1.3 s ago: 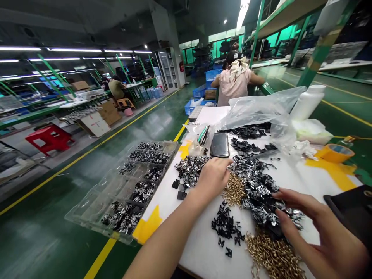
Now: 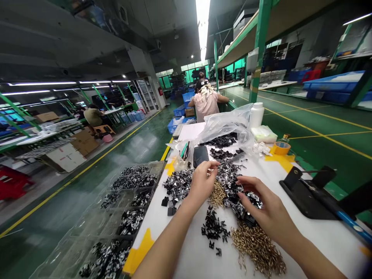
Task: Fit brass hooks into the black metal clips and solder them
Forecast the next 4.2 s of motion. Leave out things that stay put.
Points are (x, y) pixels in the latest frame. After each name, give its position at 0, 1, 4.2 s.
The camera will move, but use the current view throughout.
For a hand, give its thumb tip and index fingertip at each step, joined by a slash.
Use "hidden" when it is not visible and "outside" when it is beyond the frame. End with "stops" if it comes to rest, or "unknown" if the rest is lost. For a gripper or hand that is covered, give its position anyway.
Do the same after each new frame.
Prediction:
left hand: (215, 169)/(221, 165) (221, 175)/(225, 174) (206, 165)/(207, 166)
right hand: (242, 194)/(237, 181) (232, 187)/(230, 178) (225, 226)/(219, 222)

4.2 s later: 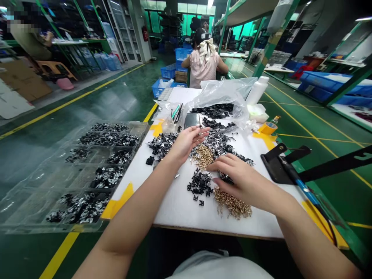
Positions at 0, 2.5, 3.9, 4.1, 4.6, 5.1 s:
small black metal clip: hidden hidden (218, 151) (218, 151) (220, 147) (223, 145)
left hand: (201, 128)/(203, 129) (214, 144)/(214, 142) (215, 153)/(217, 151) (215, 153)/(217, 151) (219, 148)/(220, 146) (221, 145)/(225, 142)

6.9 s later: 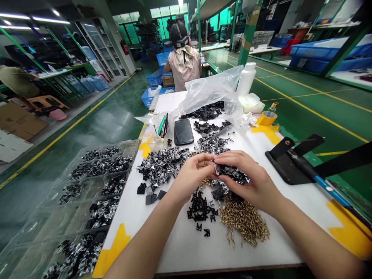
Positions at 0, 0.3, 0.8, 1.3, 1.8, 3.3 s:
left hand: (220, 168)/(222, 159) (220, 166)/(223, 160) (221, 167)/(222, 160) (221, 164)/(224, 160) (222, 164)/(225, 157) (214, 162)/(216, 159)
right hand: (224, 176)/(216, 164) (232, 175)/(230, 160) (226, 174)/(221, 159) (226, 173)/(221, 162) (225, 173)/(224, 159) (226, 170)/(222, 163)

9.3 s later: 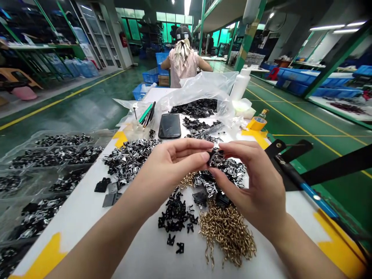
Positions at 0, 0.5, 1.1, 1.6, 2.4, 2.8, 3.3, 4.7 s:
small black metal clip: (214, 156) (212, 158) (209, 157) (206, 164) (210, 161) (205, 163) (210, 158) (209, 163)
left hand: (213, 155)/(215, 147) (210, 157)/(209, 148) (213, 164)/(210, 149) (206, 166)/(209, 153) (207, 168)/(205, 156) (204, 167)/(203, 159) (203, 168)/(212, 145) (211, 169)/(217, 157)
right hand: (218, 171)/(220, 148) (217, 173)/(217, 151) (217, 174)/(210, 157) (214, 181)/(211, 168) (215, 183)/(218, 162) (219, 176)/(208, 167) (217, 170)/(209, 163) (217, 168)/(216, 161)

